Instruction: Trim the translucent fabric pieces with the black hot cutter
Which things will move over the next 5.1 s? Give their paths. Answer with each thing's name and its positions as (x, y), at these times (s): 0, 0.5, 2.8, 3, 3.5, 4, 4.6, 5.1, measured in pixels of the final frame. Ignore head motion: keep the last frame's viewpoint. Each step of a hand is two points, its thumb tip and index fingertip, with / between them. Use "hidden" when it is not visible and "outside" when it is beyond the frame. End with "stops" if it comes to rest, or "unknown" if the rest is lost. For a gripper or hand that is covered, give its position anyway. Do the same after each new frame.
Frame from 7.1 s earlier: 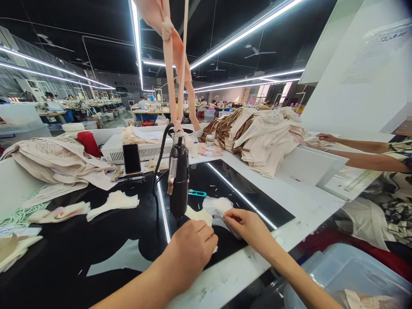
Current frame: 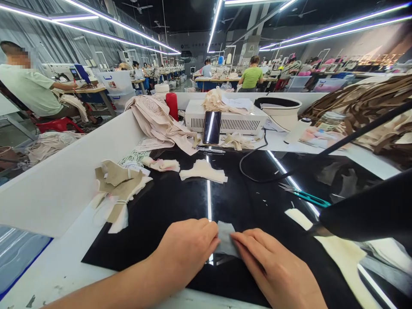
black hot cutter: (373, 209) (373, 209) (410, 188) (395, 192) (350, 188) (343, 183) (330, 183) (308, 182)
translucent fabric piece: (225, 238) (225, 239) (241, 254) stops
translucent fabric piece: (225, 239) (225, 239) (241, 254) stops
left hand: (213, 239)/(210, 244) (213, 238)/(210, 244) (239, 268)/(235, 255) (241, 268)/(235, 254) stops
right hand: (245, 245)/(232, 238) (242, 244)/(232, 238) outside/(388, 141) (385, 190)/(365, 155) (288, 207)/(310, 168) (282, 195)/(306, 166) (278, 194)/(300, 162) (262, 189)/(284, 162)

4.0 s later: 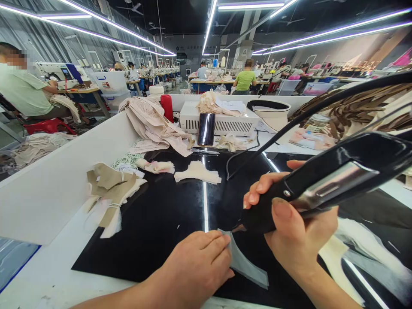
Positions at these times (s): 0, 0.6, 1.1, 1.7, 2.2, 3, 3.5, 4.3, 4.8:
black hot cutter: (325, 182) (314, 183) (294, 182) (374, 201) outside outside (323, 201) (271, 196) (272, 202)
translucent fabric piece: (236, 254) (236, 253) (235, 253) (234, 253) (234, 252) (233, 252) (221, 250) (209, 256) (207, 257)
translucent fabric piece: (236, 254) (236, 253) (235, 253) (234, 253) (234, 252) (233, 252) (221, 250) (209, 256) (207, 257)
left hand: (237, 269)/(231, 251) (236, 267)/(229, 253) (237, 268)/(229, 253) (237, 273)/(235, 254) (230, 270)/(233, 253) (230, 270)/(235, 251) (191, 233)/(200, 230) (183, 243)/(191, 246) (185, 244)/(192, 244)
right hand: (269, 195)/(291, 167) (266, 194)/(286, 164) (251, 189)/(271, 164) (313, 217)/(339, 175) (352, 245)/(379, 194) (356, 248)/(382, 202) (270, 231)/(295, 194) (216, 216)/(237, 180) (217, 228)/(238, 187)

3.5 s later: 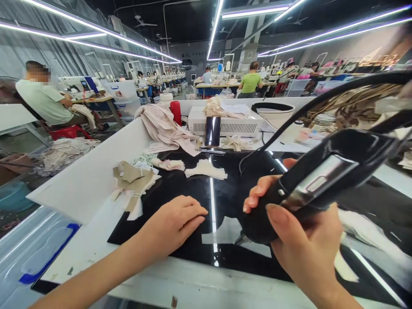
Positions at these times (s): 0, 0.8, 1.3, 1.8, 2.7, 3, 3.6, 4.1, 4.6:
black hot cutter: (312, 185) (257, 182) (257, 187) (295, 185) (295, 180) (283, 177) (282, 181) (282, 178) (283, 190)
translucent fabric piece: (229, 233) (218, 239) (216, 240) (229, 240) (229, 237) (228, 236) (229, 238) (228, 237) (226, 241)
translucent fabric piece: (229, 233) (218, 239) (216, 240) (229, 240) (229, 237) (228, 236) (229, 238) (228, 237) (226, 241)
left hand: (202, 218)/(209, 216) (195, 228)/(201, 231) (196, 229)/(203, 230) (208, 255)/(215, 250) (218, 260)/(231, 225) (218, 261)/(232, 225) (220, 266)/(235, 224) (222, 269)/(234, 224) (219, 265)/(234, 222)
right hand: (263, 201)/(283, 175) (223, 192)/(239, 167) (223, 201)/(240, 172) (265, 189)/(283, 160) (255, 189)/(275, 163) (248, 188)/(269, 162) (247, 193)/(267, 165) (246, 188)/(266, 163) (248, 201)/(264, 169)

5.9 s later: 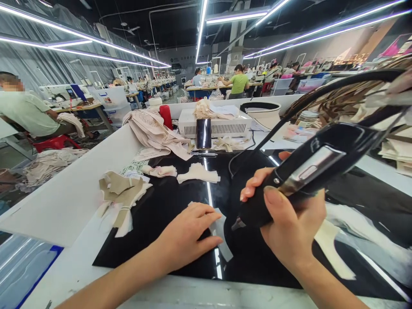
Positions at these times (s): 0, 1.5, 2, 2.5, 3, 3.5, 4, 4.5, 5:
black hot cutter: (306, 174) (281, 182) (298, 197) (324, 178) (302, 196) (301, 185) (300, 190) (299, 202) (334, 185)
translucent fabric piece: (218, 228) (218, 236) (218, 232) (231, 232) (236, 244) (229, 234) (229, 229) (227, 229) (232, 235)
translucent fabric piece: (218, 228) (218, 236) (218, 232) (231, 232) (236, 244) (229, 234) (229, 229) (227, 229) (232, 235)
left hand: (219, 241)/(223, 219) (234, 267)/(228, 224) (232, 266)/(230, 220) (222, 238)/(229, 240) (225, 245)/(231, 244) (224, 241)/(229, 238) (228, 255)/(235, 247) (229, 263)/(236, 246) (237, 268)/(232, 251)
right hand: (260, 185)/(280, 163) (248, 193)/(264, 166) (261, 211)/(277, 176) (283, 180)/(309, 163) (263, 212)/(280, 173) (258, 195)/(278, 177) (261, 201)/(282, 171) (260, 210)/(277, 174) (284, 192)/(308, 164)

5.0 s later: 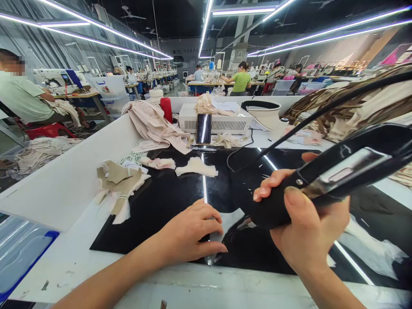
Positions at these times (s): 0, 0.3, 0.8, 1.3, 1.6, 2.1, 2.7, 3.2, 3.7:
black hot cutter: (328, 174) (325, 171) (317, 171) (319, 168) (319, 168) (311, 170) (354, 164) stops
translucent fabric piece: (225, 226) (224, 224) (226, 224) (226, 222) (225, 222) (218, 225) (210, 222) (199, 182) (198, 166)
translucent fabric piece: (225, 226) (224, 224) (226, 224) (226, 222) (225, 222) (218, 224) (210, 221) (199, 182) (199, 166)
left hand: (229, 256)/(225, 240) (227, 251)/(232, 227) (227, 251)/(232, 227) (224, 251)/(231, 228) (224, 251)/(230, 228) (212, 220)/(217, 208) (210, 212)/(211, 213) (197, 182)/(194, 172) (198, 161)/(195, 156)
right hand: (280, 183)/(304, 159) (275, 177)/(295, 165) (266, 178)/(284, 174) (275, 172)/(291, 169) (274, 173)/(291, 169) (267, 172)/(280, 170) (222, 210)/(214, 197) (210, 182)/(210, 187) (203, 167)/(205, 167)

